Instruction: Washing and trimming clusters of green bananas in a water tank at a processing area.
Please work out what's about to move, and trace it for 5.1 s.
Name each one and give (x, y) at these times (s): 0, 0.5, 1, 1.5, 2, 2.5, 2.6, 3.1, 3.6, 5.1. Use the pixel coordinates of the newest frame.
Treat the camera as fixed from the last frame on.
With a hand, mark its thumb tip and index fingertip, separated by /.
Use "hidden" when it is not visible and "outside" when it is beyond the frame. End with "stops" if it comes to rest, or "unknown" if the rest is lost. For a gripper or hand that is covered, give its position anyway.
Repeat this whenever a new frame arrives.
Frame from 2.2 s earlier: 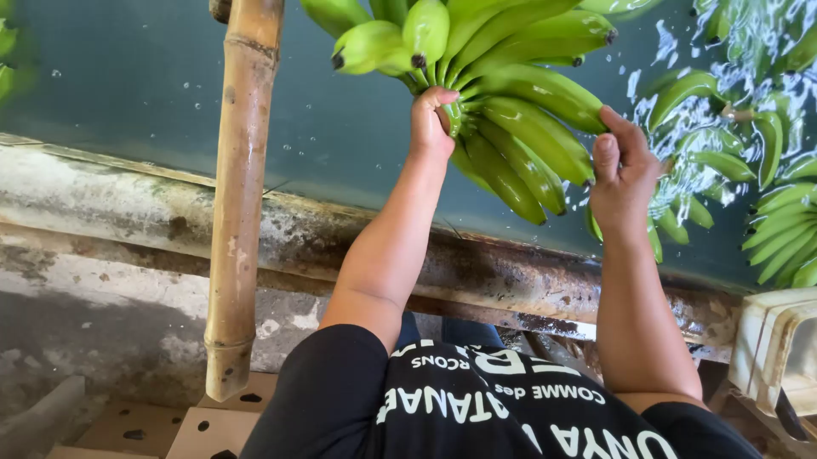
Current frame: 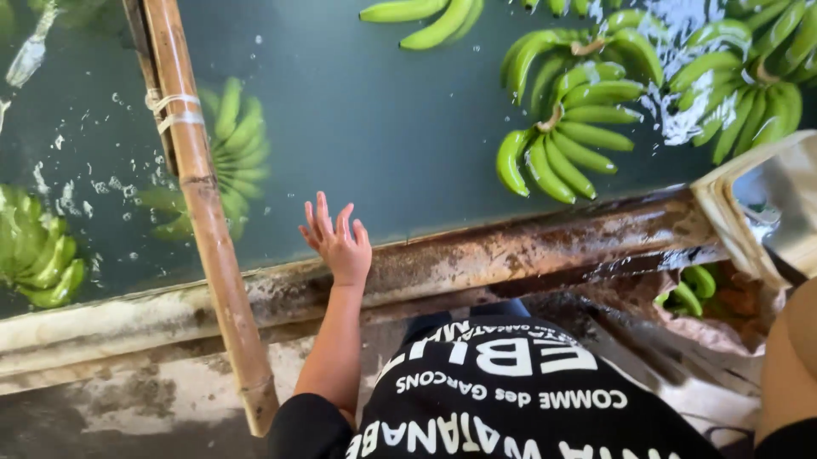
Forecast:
green banana cluster: (568, 134) (568, 134) (568, 134) (568, 134) (549, 128) (462, 135) (453, 139) (422, 130) (400, 128) (381, 121)
left hand: (354, 221)/(349, 207) (353, 217)/(349, 203) (355, 218)/(352, 204) (473, 101)/(471, 83) (513, 135)/(500, 131) (428, 167)/(466, 146) (449, 175)/(466, 158) (403, 125)/(406, 123) (331, 142)/(371, 129) (366, 133)/(389, 142)

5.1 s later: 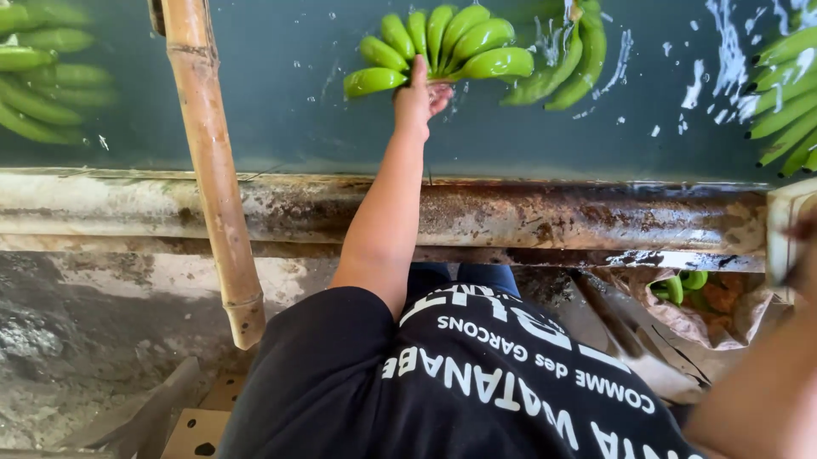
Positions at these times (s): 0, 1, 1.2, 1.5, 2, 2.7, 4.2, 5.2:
green banana cluster: (440, 51) (413, 43) (410, 47) (394, 60) (367, 52) (347, 22) stops
green banana cluster: (564, 57) (564, 57) (564, 57) (564, 57) (564, 57) (564, 57) (496, 66) (448, 57)
curved black knife: hidden hidden hidden (523, 133) (442, 94) (716, 394) (690, 201) (694, 205)
single green banana: hidden hidden hidden hidden (411, 79) (704, 333) hidden hidden
left hand: (416, 59)/(436, 76) (449, 66)/(443, 76) (420, 73)/(420, 77) (377, 72)/(402, 76) (366, 67)/(374, 61) (446, 13)/(428, 3) (459, 37)/(473, 33) (448, 83)/(450, 89)
right hand: (795, 175)/(784, 169) (480, 114)/(459, 74) (492, 102)/(479, 74) (520, 60)/(515, 58) (416, 109)/(438, 89) (717, 359)/(710, 376) (687, 183)/(687, 179) (694, 184)/(694, 182)

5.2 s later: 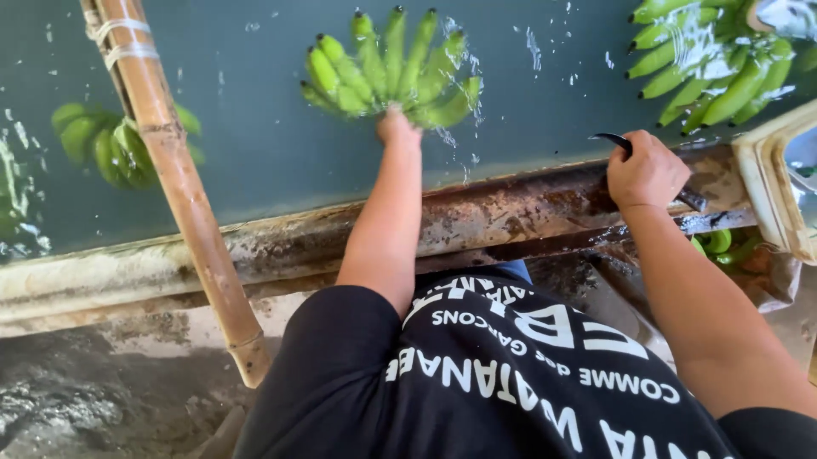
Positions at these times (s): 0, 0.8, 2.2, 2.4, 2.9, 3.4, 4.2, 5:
green banana cluster: (393, 74) (71, 163) (71, 163) (71, 163) (71, 163) (71, 163) hidden hidden
large green banana cluster: hidden outside (503, 23) (484, 40) (452, 54) (425, 63) (416, 66) (389, 65)
curved black knife: (646, 166) (630, 153) (625, 154) (624, 156) (639, 152) (637, 129) (520, 122) hidden
left hand: (392, 100)/(398, 104) outside (473, 9)/(474, 11) (434, 5)/(443, 33) (380, 55)/(412, 43) (361, 90)/(399, 67) (349, 83)/(388, 40) (365, 58)/(383, 37)
right hand: (627, 147)/(628, 145) (621, 141)/(627, 136) (610, 137)/(615, 131) (612, 138)/(615, 132) (616, 133)/(620, 135) (622, 115)/(622, 104) (498, 106)/(479, 93) outside

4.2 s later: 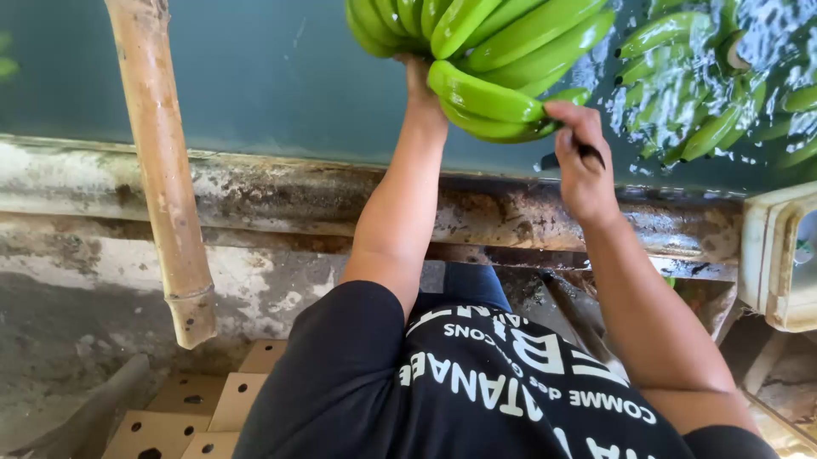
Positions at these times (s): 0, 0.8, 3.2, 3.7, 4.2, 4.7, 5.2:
large green banana cluster: (492, 57) (472, 47) (446, 27) (459, 9) (479, 25) (389, 22) outside
curved black knife: (585, 150) hidden hidden hidden hidden (797, 304) (797, 304)
left hand: (391, 47)/(444, 16) (421, 26)/(442, 10) (429, 36)/(429, 40) (437, 38)/(433, 32) (444, 36)/(444, 21) (346, 17)/(338, 13) (616, 126)/(630, 124)
right hand: (566, 127)/(554, 109) outside unknown

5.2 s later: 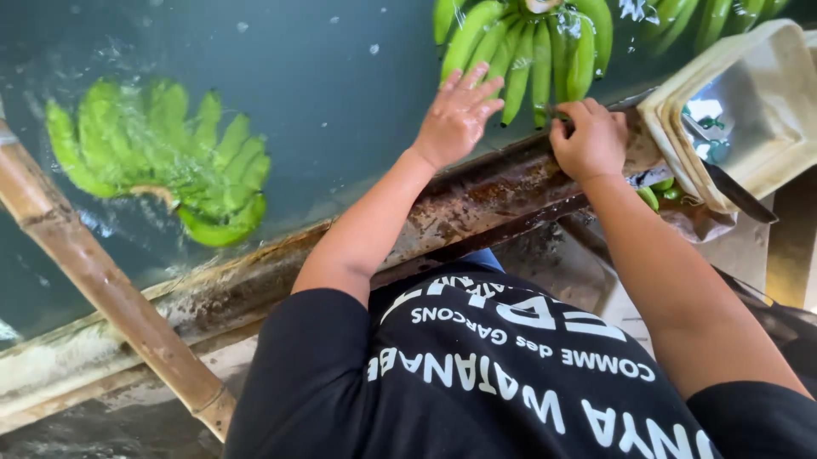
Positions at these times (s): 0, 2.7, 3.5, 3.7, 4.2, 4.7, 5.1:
green banana cluster: (523, 51) (343, 86) (307, 99) (302, 97) (309, 91) (304, 102) (257, 119)
curved black knife: (740, 195) hidden hidden hidden hidden hidden (769, 218)
single green banana: hidden hidden hidden hidden (349, 137) (543, 177) (734, 197)
left hand: (478, 107)/(488, 100) (346, 85)/(361, 97) (340, 84)/(344, 96) (336, 93)/(338, 93) (312, 100)/(336, 106) (336, 116)/(320, 122) (228, 157)/(205, 143)
right hand: (555, 121)/(559, 115) (691, 68)/(670, 45) (392, 134)/(357, 99) (380, 126)/(355, 102) (350, 138)/(371, 97) (552, 210)/(563, 195) (727, 218)/(739, 228)

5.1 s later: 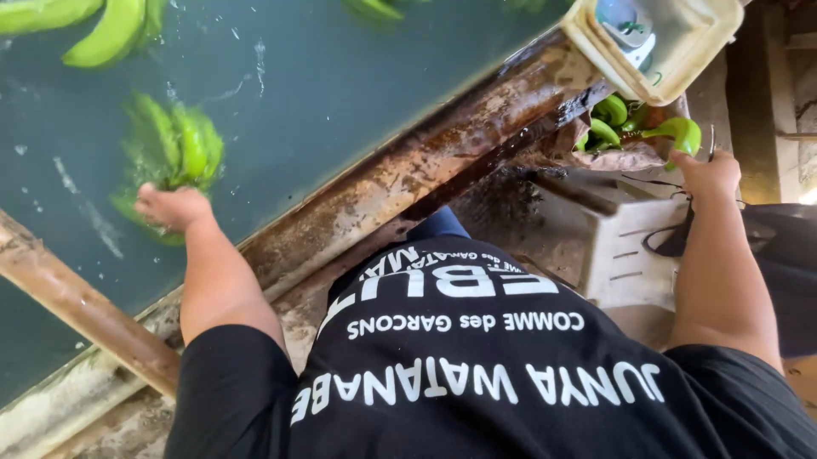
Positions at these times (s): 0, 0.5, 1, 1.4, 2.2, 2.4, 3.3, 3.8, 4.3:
green banana cluster: (172, 156) (154, 145) stops
green banana cluster: (377, 8) (377, 8) outside outside (346, 12) (342, 1) (328, 25) (333, 36) (309, 57)
curved black knife: (711, 147) (543, 54) (539, 34) (547, 30) (580, 34) (582, 36) (578, 29) (574, 15) outside
left hand: (176, 196)/(151, 188) outside outside outside (256, 39)/(285, 28) (269, 13)/(288, 12) (319, 42)/(332, 54) (327, 46)/(323, 47) (314, 80)/(323, 81)
right hand: (671, 155)/(691, 163) (541, 47)/(542, 39) (540, 34)/(540, 25) (550, 29)/(547, 22) (564, 36)/(559, 24) (565, 39)/(560, 28) (562, 30)/(558, 22) (556, 15)/(553, 6) outside

